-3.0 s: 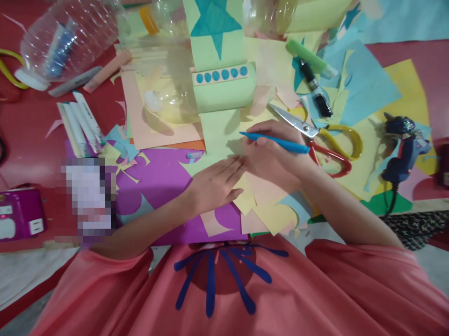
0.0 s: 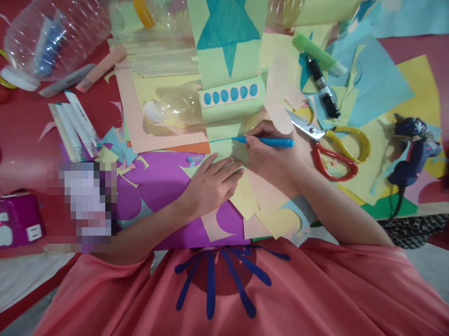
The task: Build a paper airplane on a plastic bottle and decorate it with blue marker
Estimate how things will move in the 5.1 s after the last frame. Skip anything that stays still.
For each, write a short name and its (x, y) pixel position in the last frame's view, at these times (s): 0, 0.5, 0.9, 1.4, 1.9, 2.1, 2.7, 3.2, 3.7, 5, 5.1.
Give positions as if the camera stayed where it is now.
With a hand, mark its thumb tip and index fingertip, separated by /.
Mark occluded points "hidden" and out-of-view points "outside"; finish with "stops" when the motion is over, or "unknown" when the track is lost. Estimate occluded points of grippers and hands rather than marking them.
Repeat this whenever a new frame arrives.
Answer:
blue marker: (264, 142) (271, 141) (276, 140) (280, 145) (281, 145) (279, 145) (276, 146) (271, 154) (260, 167) (264, 146) (262, 139)
left hand: (235, 181)/(241, 174) (235, 181)/(242, 175) (234, 181)/(242, 174) (235, 182)/(242, 174) (235, 183)/(242, 173) (236, 185)/(242, 174) (239, 192)/(244, 178) (240, 193)/(243, 184) (239, 194)/(239, 190) (241, 195)/(237, 193) (241, 194)/(236, 193)

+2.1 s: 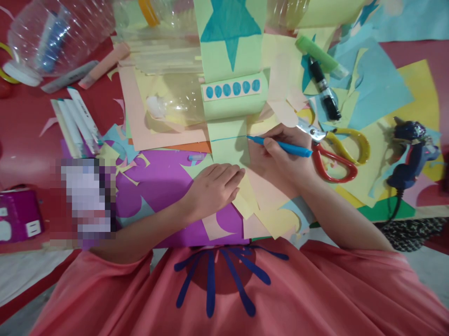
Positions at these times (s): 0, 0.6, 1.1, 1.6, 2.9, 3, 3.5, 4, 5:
blue marker: (280, 146) (277, 147) (272, 154) (260, 167) (265, 146) (263, 139) (257, 137) (255, 138) (254, 149)
left hand: (236, 184)/(242, 173) (239, 191)/(244, 178) (240, 193)/(243, 184) (239, 193)/(239, 189) (241, 194)/(237, 193) stops
right hand: (264, 141)/(263, 144) (261, 143)/(261, 147) (255, 151)/(259, 158) (244, 163)/(250, 171) (247, 146)/(248, 145) (250, 141)/(247, 137) (250, 139)/(243, 132) (250, 140)/(242, 135) (247, 148)/(238, 149)

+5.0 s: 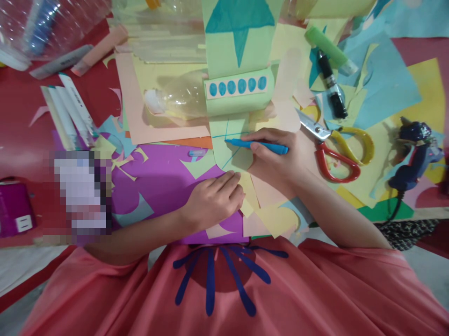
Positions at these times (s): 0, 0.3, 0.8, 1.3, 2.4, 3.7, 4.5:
blue marker: (257, 146) (257, 150) (255, 160) (254, 165) (261, 133) (276, 142) (284, 147)
left hand: (241, 191)/(237, 191) (242, 191)/(237, 190) (241, 190)/(237, 191) (240, 190)/(237, 191) (242, 190)/(237, 191) (240, 189)/(243, 182) (241, 188)/(245, 176)
right hand: (250, 144)/(241, 146) (249, 150)/(239, 153) (245, 161)/(238, 164) (244, 168)/(237, 170) (254, 135)/(250, 132) (270, 143)/(264, 149) (277, 145)/(274, 154)

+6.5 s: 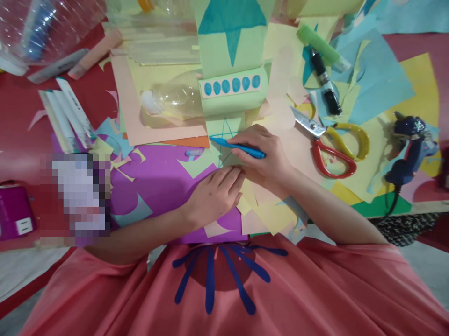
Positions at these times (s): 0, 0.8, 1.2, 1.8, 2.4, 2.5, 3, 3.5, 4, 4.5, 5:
blue marker: (238, 147) (259, 154) (274, 156) (279, 155) (264, 134) (264, 131) (261, 129) (271, 129) (256, 153) stops
left hand: (239, 188)/(243, 173) (238, 188)/(242, 175) (239, 189)/(243, 173) (238, 189)/(242, 175) (238, 190)/(243, 174) (239, 191)/(244, 175) (240, 190)/(246, 175) (240, 191)/(247, 177) (240, 195)/(247, 185) (242, 202)/(248, 188) (242, 200)/(248, 188)
right hand: (232, 150)/(227, 148) (252, 153)/(249, 158) (263, 152)/(266, 163) (270, 153)/(273, 164) (259, 132)/(248, 132) (253, 134)/(247, 129) (245, 130)/(246, 128) (250, 128)/(248, 126) (233, 154)/(235, 155) (233, 152)/(237, 152) (232, 153)/(237, 158)

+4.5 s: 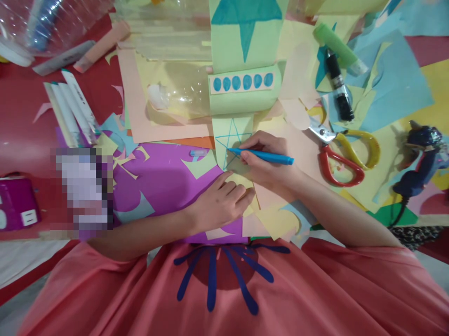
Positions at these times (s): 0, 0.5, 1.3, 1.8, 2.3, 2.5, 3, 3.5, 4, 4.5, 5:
blue marker: (262, 156) (259, 158) (257, 166) (256, 170) (257, 168) (256, 167) (258, 161) (260, 156) (260, 158) (258, 165) (259, 166)
right hand: (238, 155)/(242, 155) (237, 156)/(242, 161) (236, 165)/(243, 173) (236, 171)/(243, 178) (238, 168)/(246, 176) (238, 168)/(245, 175) (237, 160)/(243, 166) (240, 153)/(245, 160) (239, 157)/(246, 163) (236, 165)/(246, 172) (237, 166)/(245, 174)

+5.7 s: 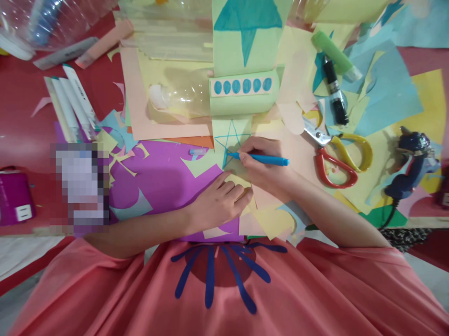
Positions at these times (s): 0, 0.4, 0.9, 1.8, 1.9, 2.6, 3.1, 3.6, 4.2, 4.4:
right hand: (240, 155)/(248, 163) (240, 153)/(247, 162) (241, 155)/(249, 163) (236, 164)/(246, 174) (237, 164)/(246, 174) (242, 153)/(250, 163) (240, 157)/(248, 166) (239, 162)/(248, 170) (243, 155)/(251, 165) (244, 153)/(252, 163)

